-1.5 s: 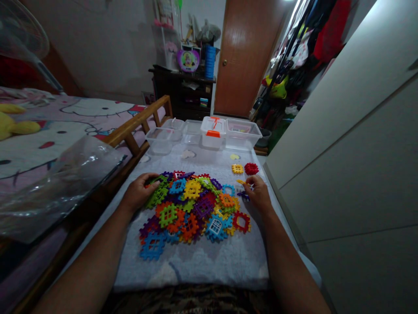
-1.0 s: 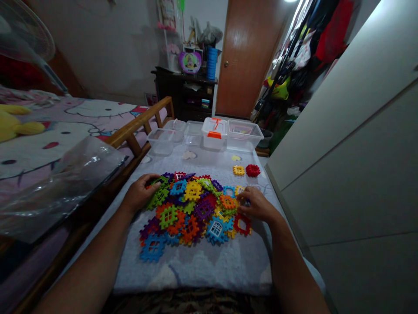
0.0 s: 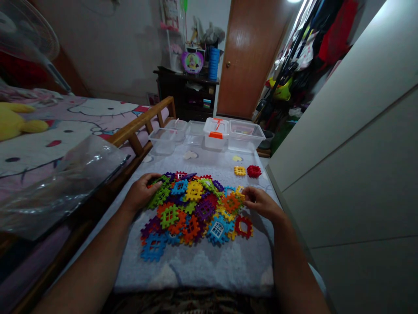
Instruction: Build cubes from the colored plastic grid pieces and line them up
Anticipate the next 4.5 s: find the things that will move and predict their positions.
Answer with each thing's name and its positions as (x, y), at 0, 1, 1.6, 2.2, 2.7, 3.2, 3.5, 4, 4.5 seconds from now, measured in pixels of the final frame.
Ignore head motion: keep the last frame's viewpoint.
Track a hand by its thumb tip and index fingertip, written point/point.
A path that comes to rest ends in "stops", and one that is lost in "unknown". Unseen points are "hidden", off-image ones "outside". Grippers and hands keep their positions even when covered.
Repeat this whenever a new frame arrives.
yellow grid piece: (238, 198) (235, 195) (243, 190) (242, 189) (243, 191) (246, 180) (242, 185) (242, 189) (242, 189)
green grid piece: (229, 204) (232, 198) (230, 195) stops
right hand: (244, 204)/(242, 197) (237, 201)/(240, 197) (251, 191)/(250, 191) (240, 194)/(243, 183) (242, 196)/(243, 182) (243, 185)/(244, 171) (241, 190)/(242, 179) (241, 196)/(245, 188) (242, 195)/(245, 186)

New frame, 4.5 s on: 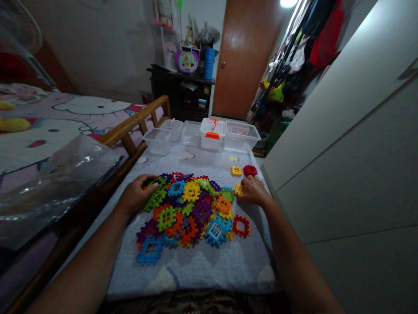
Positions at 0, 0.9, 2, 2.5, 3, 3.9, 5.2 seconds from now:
yellow grid piece: (238, 191) (235, 170) (237, 171) (237, 171) (237, 171) hidden hidden
yellow grid piece: (238, 188) (235, 168) stops
green grid piece: (227, 195) (227, 195) (227, 192) (236, 188) (237, 192) (238, 182) (237, 193)
right hand: (238, 194)/(242, 186) (236, 177)/(235, 166) (232, 194)/(228, 189) (243, 188)/(238, 185) (234, 197)/(234, 193) (241, 182)/(240, 182) (233, 198)/(238, 191)

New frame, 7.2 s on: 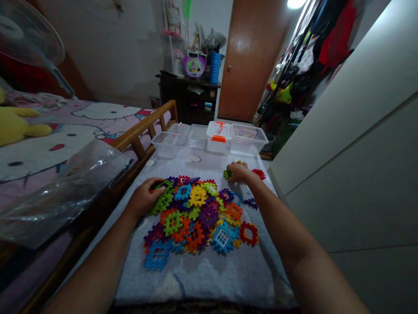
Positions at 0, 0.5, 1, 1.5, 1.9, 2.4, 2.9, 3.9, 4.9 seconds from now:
orange grid piece: (234, 212) (234, 212) (235, 210) (238, 203) (237, 200) (238, 198) (233, 198) (237, 205) (240, 208)
purple grid piece: (226, 196) (226, 196) (226, 196) (226, 196) (226, 196) (226, 196) (226, 196) (226, 196) (240, 191)
right hand: (230, 181)/(228, 172) (230, 180)/(227, 169) (235, 209)/(232, 199) (236, 207)/(232, 194) (235, 203)/(232, 191) (236, 203)/(233, 190) (230, 203)/(231, 190) (233, 205)/(231, 195) (244, 189)/(244, 184)

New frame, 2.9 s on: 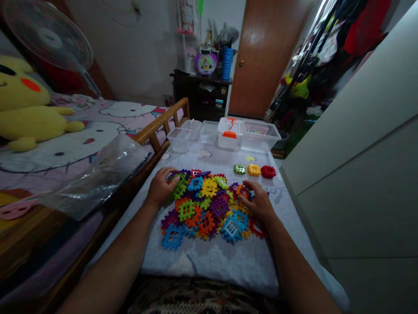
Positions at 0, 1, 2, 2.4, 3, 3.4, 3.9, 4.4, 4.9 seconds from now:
orange grid piece: (243, 192) (247, 199) (250, 202) stops
purple grid piece: (234, 189) (234, 189) (250, 186) (243, 188) (243, 189) (241, 189) (241, 187) (240, 187) (234, 185)
purple grid piece: (205, 174) (205, 174) (205, 174) (205, 174) (206, 171) (207, 172) (210, 173) (213, 170) (218, 187)
left hand: (179, 177)/(179, 173) (177, 178)/(176, 176) (178, 178)/(177, 176) (177, 177)/(177, 174) (210, 173)/(201, 174) (208, 174)/(203, 175) (207, 178)/(206, 175) (213, 179)/(215, 162) (217, 194)/(225, 171)
right hand: (240, 196)/(241, 184) (243, 198)/(241, 189) (255, 183)/(254, 179) (247, 189)/(247, 182) (246, 197)/(244, 182) (243, 196)/(241, 183) (243, 194)/(242, 182) (243, 194)/(241, 181) (235, 193)/(238, 178)

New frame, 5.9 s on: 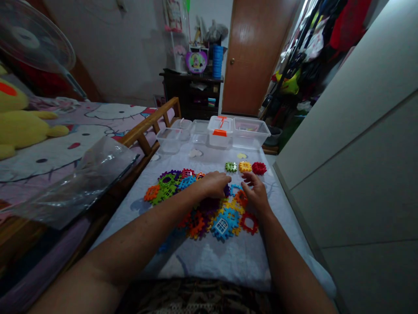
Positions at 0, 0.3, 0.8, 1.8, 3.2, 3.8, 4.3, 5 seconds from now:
orange grid piece: (241, 198) (241, 198) (241, 198) (241, 198) (242, 198) (246, 197) (251, 196) (248, 199)
purple grid piece: (226, 189) (227, 191) (219, 164) hidden (218, 166) stops
purple grid piece: (211, 173) (214, 168) (218, 162) hidden (218, 164) stops
light blue frame piece: (235, 188) (235, 188) (235, 188) (235, 188) (235, 188) (240, 191) (243, 186) (239, 187)
left hand: (222, 195)/(230, 184) (223, 196)/(228, 187) (215, 169)/(220, 158) unknown
right hand: (243, 183)/(242, 175) (245, 182)/(244, 175) (259, 184)/(255, 181) (256, 186)/(252, 183) (243, 188)/(241, 185) (242, 191)/(240, 188) (247, 183)/(248, 182) (245, 184)/(244, 180)

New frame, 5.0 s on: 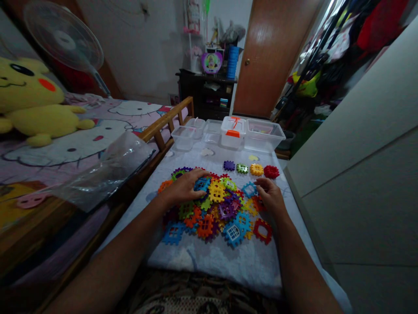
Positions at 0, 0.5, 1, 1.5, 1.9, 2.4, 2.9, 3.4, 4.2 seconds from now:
blue grid piece: (202, 184) (202, 185) (204, 180) (216, 161) stops
red grid piece: hidden hidden hidden hidden hidden hidden hidden (211, 177) (201, 173)
left hand: (204, 192)/(211, 176) (196, 192)/(210, 179) (200, 186)/(210, 174) (213, 167)/(218, 159) (214, 169)/(217, 161) (214, 169)/(218, 163) (212, 169)/(218, 162) (209, 167)/(214, 155) (198, 173)/(205, 169)
right hand: (256, 186)/(256, 182) (254, 189)/(252, 186) (254, 189)/(252, 186) (253, 191)/(251, 188) stops

